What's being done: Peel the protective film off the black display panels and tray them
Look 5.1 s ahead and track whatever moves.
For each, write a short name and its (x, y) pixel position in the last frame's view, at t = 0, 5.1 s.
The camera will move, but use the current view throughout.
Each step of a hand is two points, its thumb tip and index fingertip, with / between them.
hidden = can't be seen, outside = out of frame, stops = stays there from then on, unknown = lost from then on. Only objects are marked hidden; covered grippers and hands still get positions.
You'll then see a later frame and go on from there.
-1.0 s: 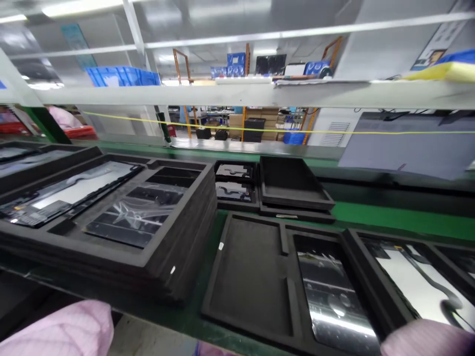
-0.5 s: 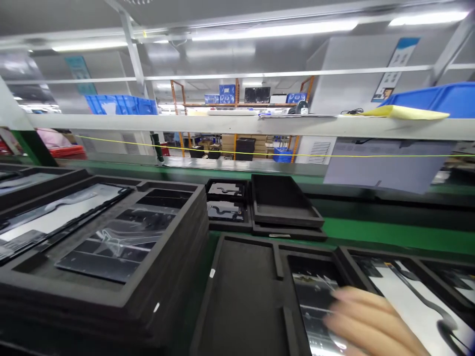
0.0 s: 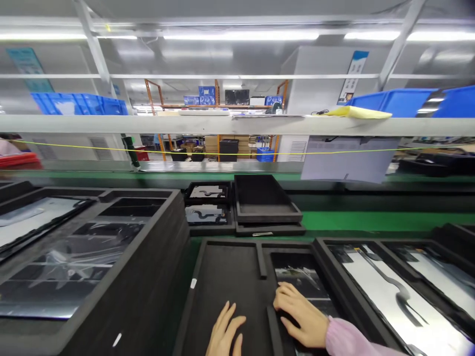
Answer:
black display panel: (302, 297) (254, 311)

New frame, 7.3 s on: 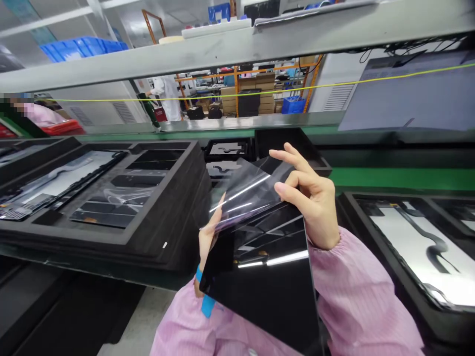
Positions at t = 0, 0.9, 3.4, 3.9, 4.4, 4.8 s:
black display panel: (261, 259) (261, 248) (73, 139) (131, 169) (130, 185) (130, 185)
clear protective film: (251, 195) (259, 188) hidden hidden hidden hidden
left hand: (225, 213)/(225, 201) (231, 208)/(234, 203) (112, 162)/(135, 125) (160, 173)/(163, 152) (233, 246)/(253, 215) (227, 224)/(242, 195)

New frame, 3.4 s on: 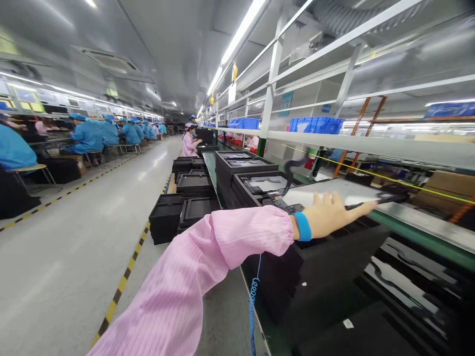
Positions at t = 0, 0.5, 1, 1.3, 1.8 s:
black display panel: (338, 194) (323, 216) (313, 224) stops
left hand: (333, 211)/(371, 201) (340, 233)/(353, 220) outside outside outside

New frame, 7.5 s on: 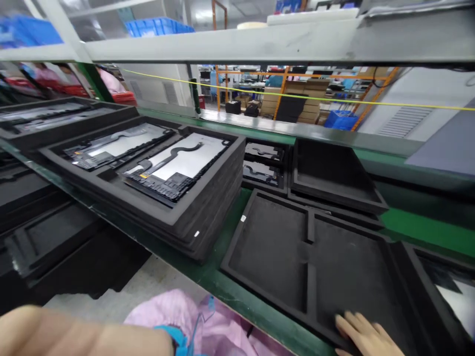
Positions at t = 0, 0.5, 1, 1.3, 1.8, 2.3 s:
black foam tray: (310, 265) (272, 226) (176, 129) (135, 137) (135, 149) (130, 143)

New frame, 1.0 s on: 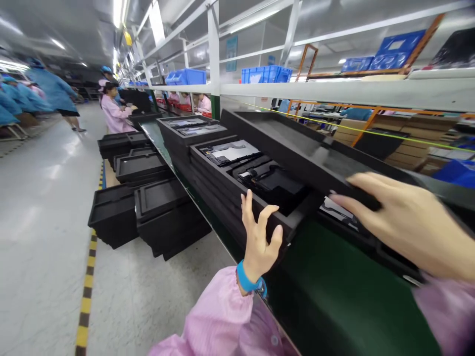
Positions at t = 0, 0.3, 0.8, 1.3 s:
black foam tray: (312, 158) (275, 157) (279, 166) (286, 163)
left hand: (277, 225)/(278, 209) (276, 225)/(274, 208) (290, 183)/(282, 188) (292, 193)/(280, 198)
right hand: (318, 189)/(329, 184) (253, 177)/(256, 170) (338, 201)/(324, 192) (322, 222)/(320, 200)

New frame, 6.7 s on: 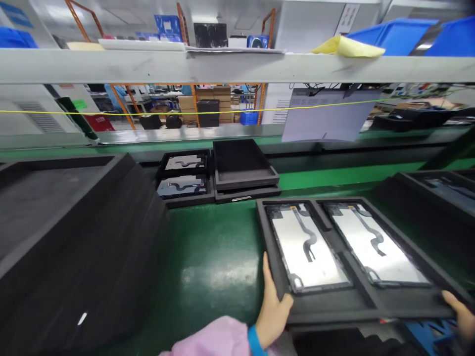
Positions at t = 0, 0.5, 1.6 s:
black foam tray: (345, 252) (252, 250) (232, 237)
black display panel: (304, 245) (215, 247) (206, 244)
black display panel: (373, 243) (278, 235) (253, 201)
left hand: (290, 299)/(264, 255) (184, 290)/(178, 256) (149, 335)/(190, 273)

